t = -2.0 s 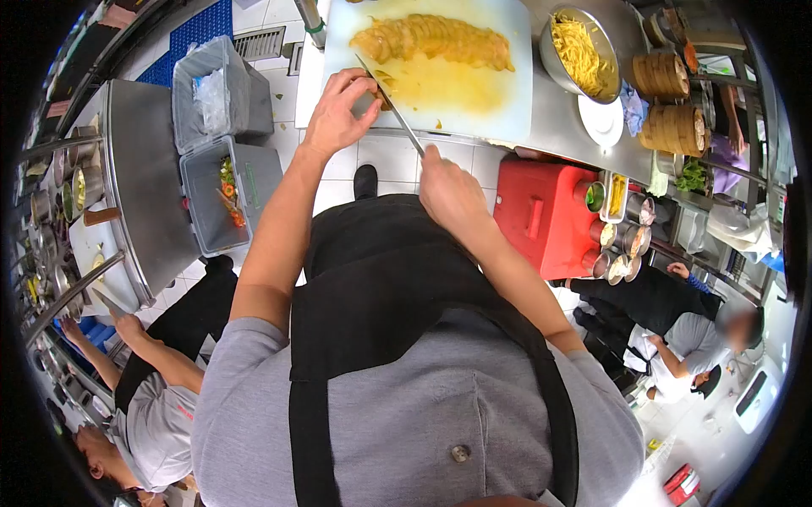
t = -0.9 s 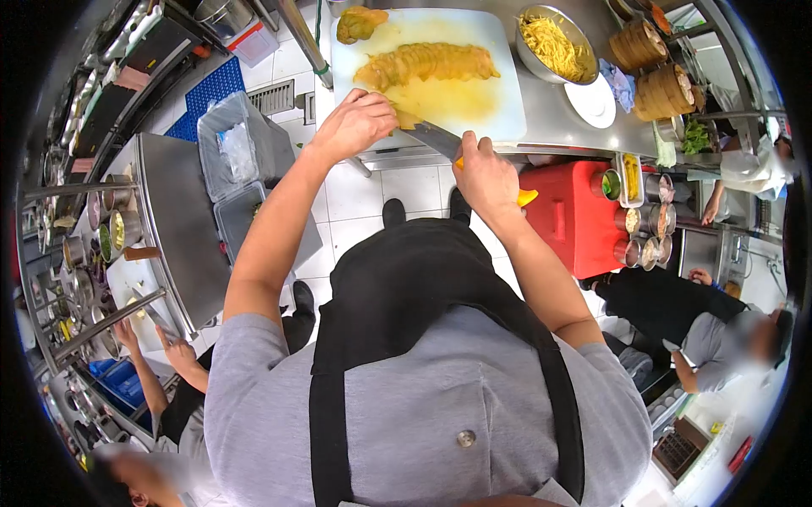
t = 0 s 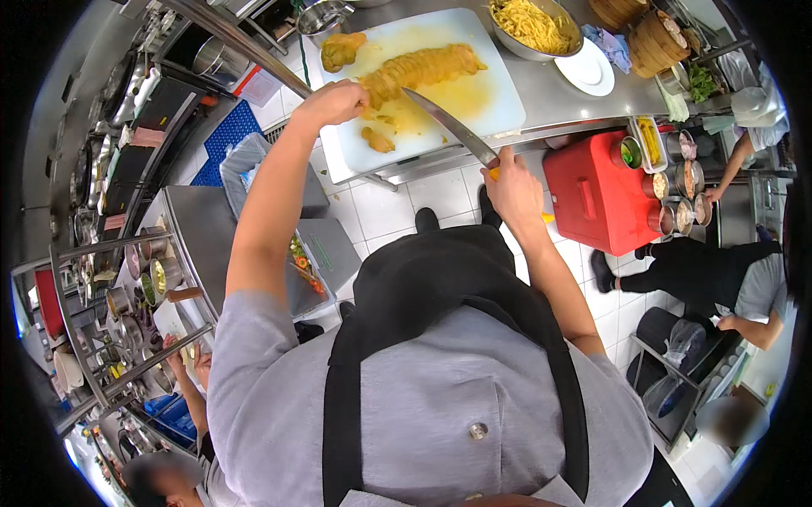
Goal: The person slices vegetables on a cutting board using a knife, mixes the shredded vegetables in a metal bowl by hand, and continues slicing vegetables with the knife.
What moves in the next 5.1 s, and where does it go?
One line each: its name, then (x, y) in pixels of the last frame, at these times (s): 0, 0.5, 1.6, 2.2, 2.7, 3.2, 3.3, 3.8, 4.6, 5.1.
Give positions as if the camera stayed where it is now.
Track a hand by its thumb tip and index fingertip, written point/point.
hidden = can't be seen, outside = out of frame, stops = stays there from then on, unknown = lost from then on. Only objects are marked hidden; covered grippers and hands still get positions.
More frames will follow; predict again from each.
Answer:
chef's knife with orange handle: (471, 141) (447, 155) (413, 145) (411, 148) (419, 149) (496, 153) (498, 155) (486, 149) (487, 151) (491, 160)
small piece of yellow pickled vegetable: (377, 139) (377, 139) (385, 135) (384, 134) (383, 134) (442, 112) (447, 106) (452, 105) stops
left hand: (359, 108)/(361, 101) (354, 152)/(348, 145) (382, 144)/(375, 130) (380, 142)/(374, 130) (381, 142)/(373, 130) (446, 122)/(440, 93) (448, 116)/(440, 85) (459, 129)/(450, 97) unknown
right hand: (486, 173)/(504, 158) (468, 185)/(477, 178) (449, 179)/(447, 166) (449, 180)/(447, 169) (449, 174)/(450, 166) (500, 173)/(499, 179) (500, 174)/(500, 183) (495, 157)/(492, 179) (497, 159)/(495, 180) (502, 167)/(498, 188)

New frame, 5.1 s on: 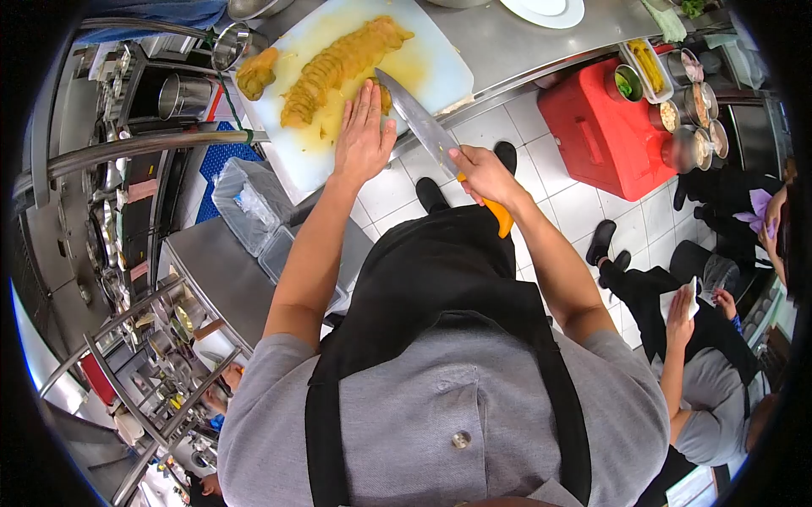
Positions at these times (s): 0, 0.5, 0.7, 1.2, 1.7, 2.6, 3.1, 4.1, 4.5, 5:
chef's knife with orange handle: (439, 143) (437, 139) (437, 139) (436, 144) (430, 147) (445, 145) (346, 152) (416, 137) (417, 145) (418, 150)
small piece of yellow pickled vegetable: (381, 98) (380, 97) (379, 96) (380, 97) (379, 96) (369, 100) (337, 123) (357, 115) (366, 115) (367, 116)
right hand: (451, 150)/(457, 173) (452, 148)/(458, 172) (450, 145)/(458, 170) (451, 152)/(457, 175) (442, 153)/(453, 177) (464, 160)/(474, 182) (352, 150)/(375, 167) (430, 144)/(440, 169) (427, 150)/(434, 174) (431, 155)/(436, 179)

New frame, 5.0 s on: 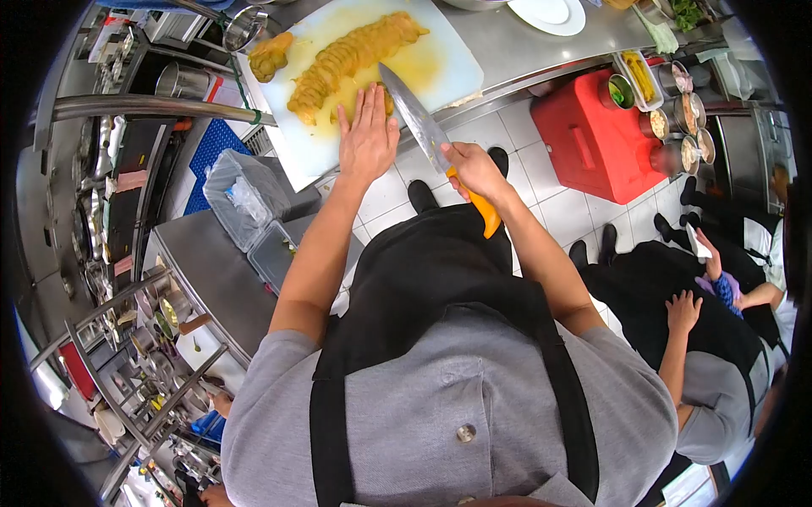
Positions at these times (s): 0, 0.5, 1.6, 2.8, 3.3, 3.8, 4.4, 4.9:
chef's knife with orange handle: (430, 138) (428, 140) (423, 156) (437, 154) (369, 149) (430, 141) (420, 147) (415, 161)
small piece of yellow pickled vegetable: (383, 101) (383, 103) hidden (383, 98) (359, 103) (361, 103) (362, 98) (353, 107)
right hand: (443, 143)/(446, 168) (439, 146)/(442, 170) (434, 161)/(441, 187) (456, 169)/(466, 193) (383, 149)/(407, 167) (443, 152)/(446, 174) (435, 165)/(430, 165) (437, 170)/(445, 190)

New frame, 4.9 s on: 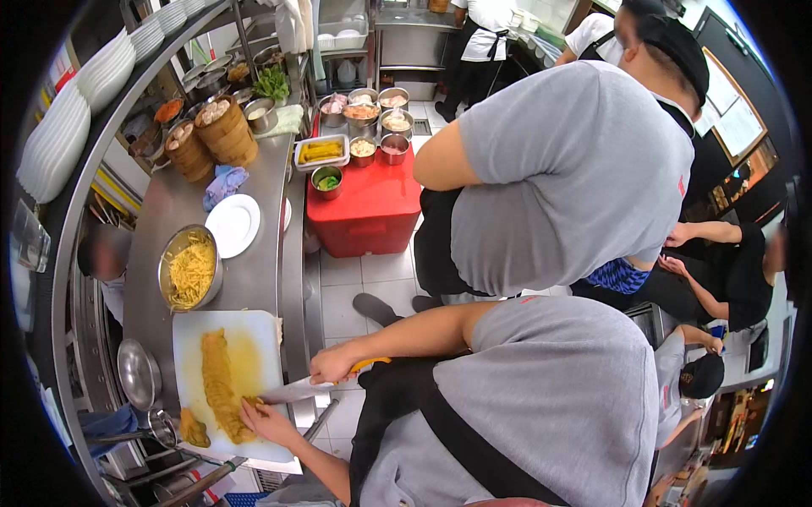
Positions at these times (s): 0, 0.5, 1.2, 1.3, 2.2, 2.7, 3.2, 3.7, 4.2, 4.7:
chef's knife with orange handle: (299, 390) (280, 425) (287, 375) (294, 372) (298, 372) (282, 337) (271, 322) (265, 326) (266, 345) (262, 343)
small piece of yellow pickled vegetable: (252, 406) (247, 445) hidden hidden hidden hidden hidden hidden hidden hidden
left hand: (256, 405)/(240, 398) (252, 448)/(239, 447) (254, 442)/(245, 446) (255, 440)/(246, 444) (247, 443)/(248, 447) (208, 371)/(200, 369) (217, 339)/(200, 336) (216, 346)/(200, 341) stops
right hand: (310, 380)/(331, 379) (284, 419)/(299, 411) (295, 367)/(315, 364) (303, 366)/(323, 362) (307, 366)/(326, 362) (298, 342)/(317, 338) (300, 319)/(305, 313) (295, 333)/(297, 324) (296, 363)/(299, 355) (294, 364)/(293, 350)

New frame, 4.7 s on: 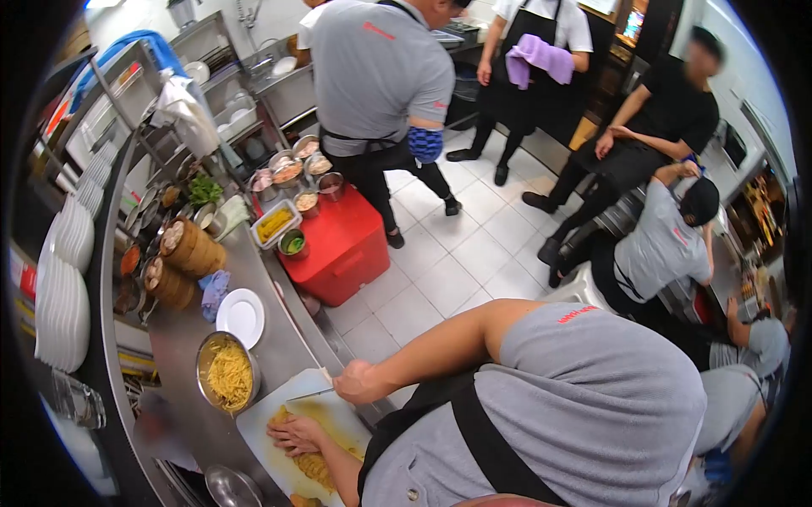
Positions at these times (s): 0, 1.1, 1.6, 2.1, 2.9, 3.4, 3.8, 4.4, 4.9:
chef's knife with orange handle: (320, 392) (315, 370) (300, 379) (284, 390) (286, 395) (271, 412) (283, 397) (273, 408) (273, 416)
right hand: (355, 392)/(347, 383) (335, 351)/(333, 346) (315, 362)/(315, 356) (301, 375)/(299, 370) (305, 374)/(296, 373) (288, 394)/(284, 392) (299, 377)/(293, 375) (288, 390)/(285, 387) (288, 398)/(285, 396)

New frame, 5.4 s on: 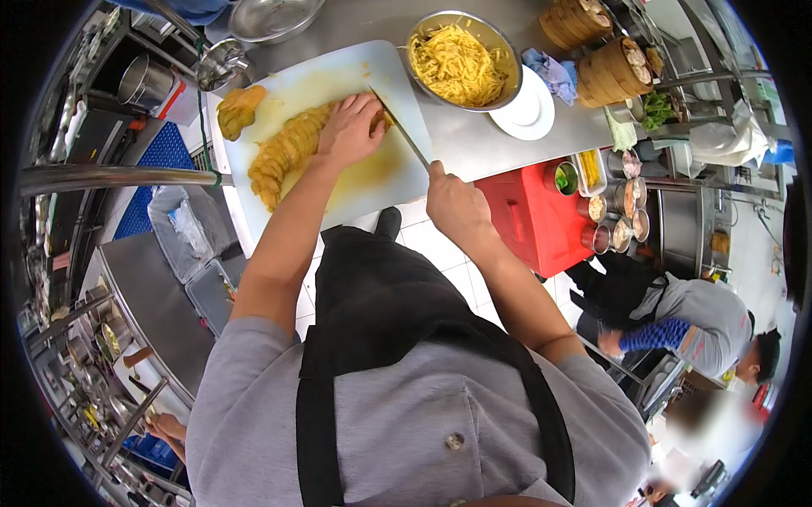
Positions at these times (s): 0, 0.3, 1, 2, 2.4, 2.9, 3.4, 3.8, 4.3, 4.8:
chef's knife with orange handle: (414, 147) (386, 109) (383, 107) (404, 145) (385, 116) (382, 110) (403, 130) (407, 134) (452, 167) (480, 204)
left hand: (377, 122)/(376, 107) (379, 125)/(378, 109) (378, 125)/(375, 109) (375, 123)/(373, 112) (374, 128)/(372, 114) (376, 127)/(373, 114) (368, 119)/(369, 113) (398, 142)/(411, 127) (388, 103)/(398, 92) (403, 109)/(406, 102)
right hand: (437, 186)/(439, 177) (409, 143)/(411, 136) (406, 139)/(409, 131) (429, 183)/(432, 175) (409, 148)/(412, 140) (402, 141)/(408, 135) (416, 159)/(423, 157) (418, 154)/(434, 138) (472, 206)/(488, 187) (489, 249)/(497, 240)

